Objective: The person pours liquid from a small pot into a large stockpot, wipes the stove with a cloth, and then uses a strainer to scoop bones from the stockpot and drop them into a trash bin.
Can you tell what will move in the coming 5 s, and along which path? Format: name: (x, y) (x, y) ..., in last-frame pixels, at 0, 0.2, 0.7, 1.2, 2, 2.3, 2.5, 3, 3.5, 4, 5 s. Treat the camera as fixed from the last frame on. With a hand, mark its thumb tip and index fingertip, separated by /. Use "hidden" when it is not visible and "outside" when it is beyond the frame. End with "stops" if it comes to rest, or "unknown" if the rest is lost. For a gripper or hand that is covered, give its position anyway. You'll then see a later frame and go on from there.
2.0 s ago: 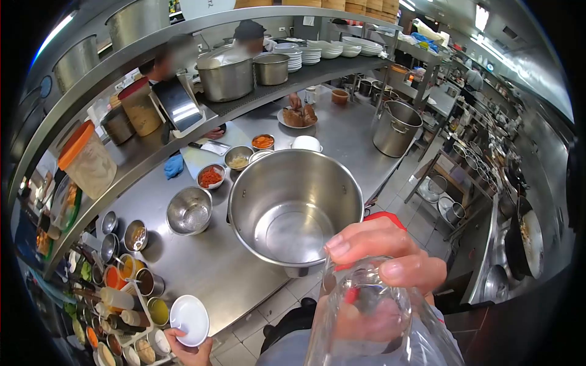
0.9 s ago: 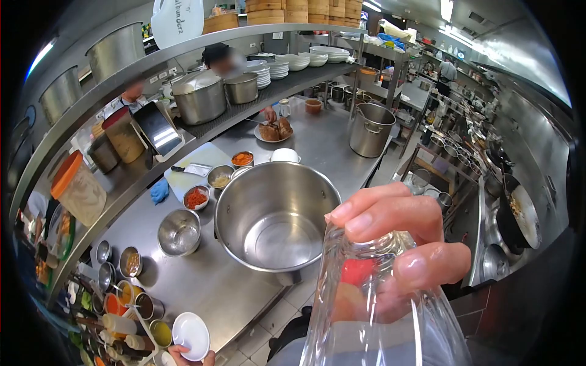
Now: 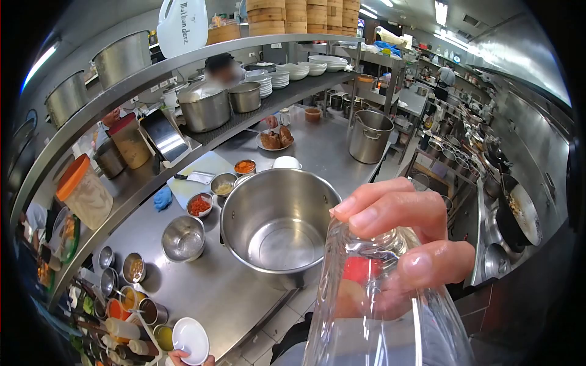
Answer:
clear drinking glass: (385, 302) (389, 305) (388, 311) (278, 304) (173, 319) (140, 295) (124, 255) (111, 166) (113, 158) hidden hidden
small white saucer: (190, 340) (189, 340) (188, 338) (177, 332) (128, 302) (101, 281) (110, 228) (102, 142) hidden hidden hidden
left hand: (210, 357)/(187, 355) (210, 357)/(186, 354) (210, 357)/(184, 354) (196, 356)/(162, 343) (149, 326)/(120, 308) (124, 311)/(95, 288) (116, 313)/(75, 290) outside outside outside outside
right hand: (306, 303)/(403, 263) (309, 304)/(407, 273) (330, 301)/(405, 278) (286, 331)/(266, 276) (172, 336)/(157, 305) (142, 317)/(129, 287) (129, 284)/(122, 250) (110, 192)/(117, 168) (110, 184)/(120, 157) (126, 306)/(120, 291) outside

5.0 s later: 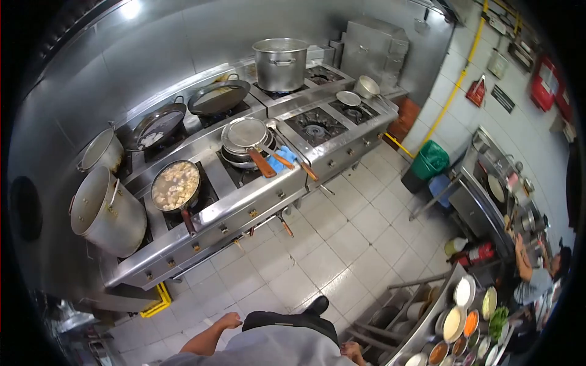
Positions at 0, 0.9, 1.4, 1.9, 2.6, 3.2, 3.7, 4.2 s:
left hand: (243, 322)/(239, 318) (278, 292)/(276, 292) (325, 206)/(324, 209) (315, 208)/(312, 213) (333, 200)/(332, 205) (326, 202)/(328, 204) (325, 209)/(327, 210) (356, 124)/(354, 128)
right hand: (343, 343)/(342, 342) (372, 304)/(371, 306) (402, 250)/(401, 250) (390, 225)/(390, 226) (388, 184)/(388, 187) (382, 156)/(380, 157) (377, 123)/(379, 121) (368, 108)/(369, 111)

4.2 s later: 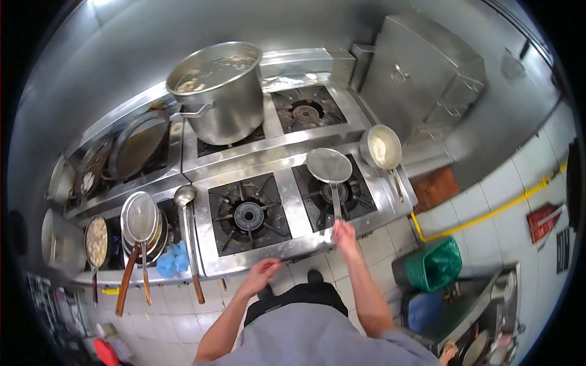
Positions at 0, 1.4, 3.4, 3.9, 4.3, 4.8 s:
mesh strainer with metal handle: (329, 166) (225, 274) (184, 350) (188, 349) (180, 354) outside
small long-handled saucepan: (381, 147) (386, 134) (210, 75) (214, 67) (215, 38) (159, 74)
left hand: (276, 263)/(279, 261) (264, 331)/(261, 332) outside outside outside outside
right hand: (336, 221)/(334, 228) (392, 168)/(391, 171) (205, 65)/(210, 64) (213, 62)/(219, 59) (211, 36)/(214, 36) (130, 85)/(132, 86)

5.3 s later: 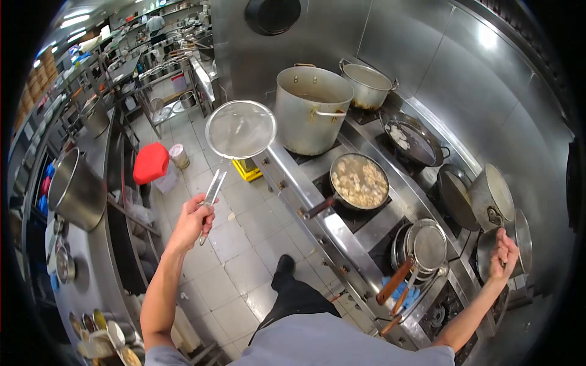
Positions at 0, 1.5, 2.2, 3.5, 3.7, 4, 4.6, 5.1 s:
mesh strainer with metal handle: (241, 130) (298, 66) (295, 66) (303, 71) (308, 72) (311, 71) (317, 87) (316, 82)
small long-handled saucepan: (492, 197) (335, 59) (327, 57) (325, 52) (335, 52) (378, 94) (489, 307) (532, 281)
left hand: (211, 206)/(215, 202) (270, 92)/(272, 93) (265, 92)/(271, 92) (267, 99)/(274, 99) (269, 98)/(276, 97) (270, 97)/(276, 96) (287, 107)/(292, 108) (292, 103)/(295, 103)
right hand: (506, 235)/(506, 229) (336, 83)/(348, 82) (322, 87)/(330, 82) (316, 98)/(321, 95) (317, 91)/(326, 90) (343, 148)/(358, 148) (434, 349)/(446, 346) (501, 320)/(506, 320)

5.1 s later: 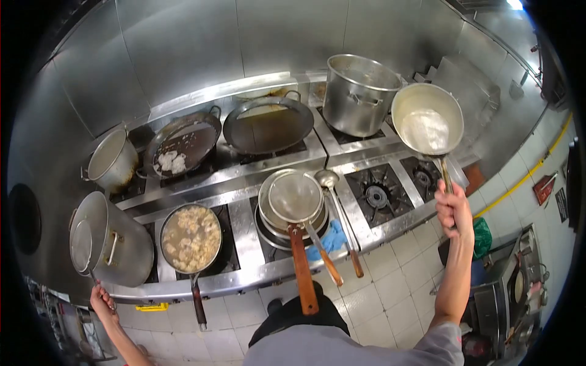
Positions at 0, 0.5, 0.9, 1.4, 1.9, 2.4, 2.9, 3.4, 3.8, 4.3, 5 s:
mesh strainer with metal handle: (82, 245) (84, 244) (79, 241) (78, 233) (77, 232) (74, 235) (70, 252) (70, 261) stops
small long-handled saucepan: (428, 120) (380, 60) (364, 75) (361, 76) (377, 65) (380, 50) (230, 87) (65, 222) (60, 234) (63, 232) (64, 227)
left hand: (96, 283)/(97, 278) (91, 280)/(93, 277) (91, 283)/(93, 281) (91, 279)/(93, 276) (92, 278)/(94, 278) (90, 273)/(92, 271) (86, 293)/(88, 289) (89, 301)/(90, 295) (90, 304)/(91, 302) (90, 304)/(92, 299) (88, 305)/(89, 294)
right hand: (438, 193)/(443, 184) (391, 78)/(393, 80) (372, 80)/(374, 80) (373, 71)/(377, 73) (388, 72)/(394, 72) (407, 56)/(409, 56) (309, 95)/(291, 91) (83, 237)/(79, 228) (77, 245)/(74, 237) (82, 246)/(79, 236) (87, 249)/(82, 237)

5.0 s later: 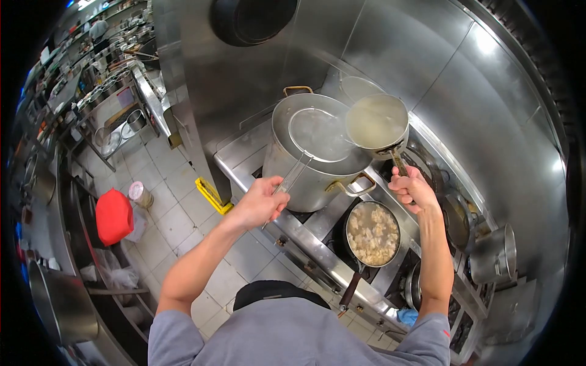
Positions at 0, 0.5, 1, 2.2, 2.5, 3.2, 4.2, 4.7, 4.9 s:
mesh strainer with metal handle: (320, 135) (319, 137) (321, 139) (353, 151) (354, 155) (354, 157) (382, 164) (388, 158) (395, 159)
small long-handled saucepan: (377, 124) (372, 121) (374, 117) (459, 197) (513, 255) (523, 262) (508, 253) (519, 259) (528, 259)
left hand: (288, 196)/(285, 180) (289, 198)/(292, 192) (291, 200)/(294, 197) (308, 209)/(312, 200) (311, 207)/(311, 197) (333, 187)/(334, 193) (361, 211)/(359, 210) (365, 205)/(363, 203) (370, 205)/(368, 208)
right hand: (393, 183)/(399, 170) (382, 186)/(390, 174) (377, 189)/(382, 178) (455, 264)/(461, 255) (495, 302)/(500, 298) (517, 271)/(514, 274) (512, 258)/(513, 260) (518, 269)/(519, 269) (526, 271)/(527, 273)

